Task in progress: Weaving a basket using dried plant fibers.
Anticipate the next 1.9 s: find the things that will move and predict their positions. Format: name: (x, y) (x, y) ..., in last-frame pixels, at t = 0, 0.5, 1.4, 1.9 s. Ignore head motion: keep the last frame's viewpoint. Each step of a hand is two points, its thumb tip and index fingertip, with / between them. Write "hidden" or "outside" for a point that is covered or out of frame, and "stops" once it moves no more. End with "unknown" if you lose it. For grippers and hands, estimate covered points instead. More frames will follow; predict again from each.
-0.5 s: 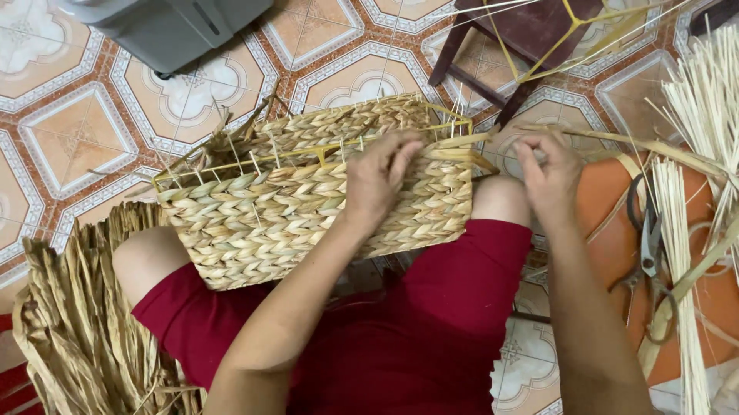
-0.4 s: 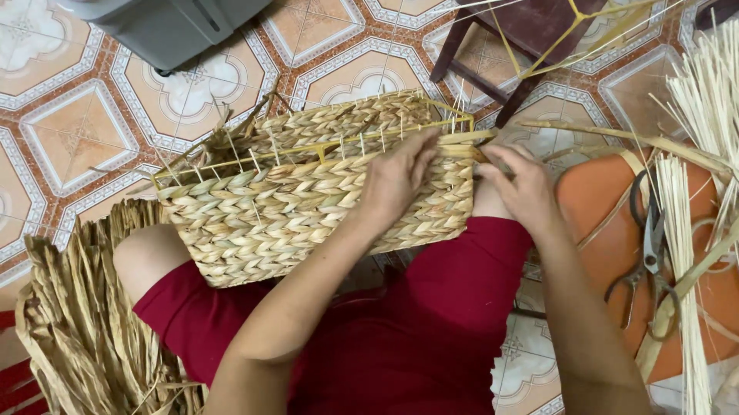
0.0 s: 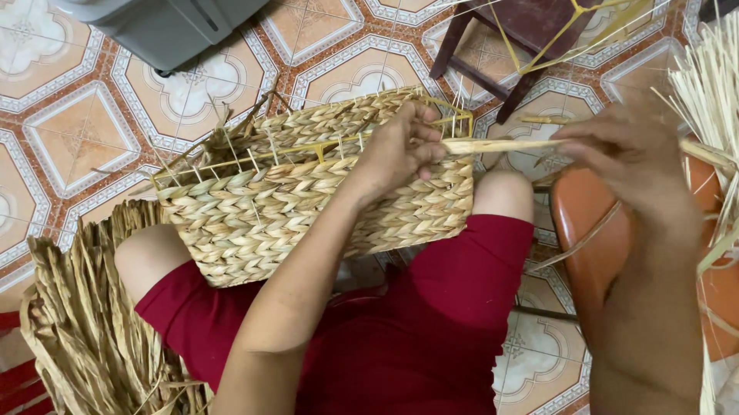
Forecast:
dried plant fiber strand: (508, 145) (494, 95) (469, 138) (469, 148)
left hand: (434, 143)/(434, 124) (444, 131)/(434, 135) (455, 140)/(461, 128) (456, 132)/(456, 133)
right hand: (557, 150)/(558, 135) (477, 138)/(472, 118) (483, 138)/(489, 124) (486, 157)/(482, 147)

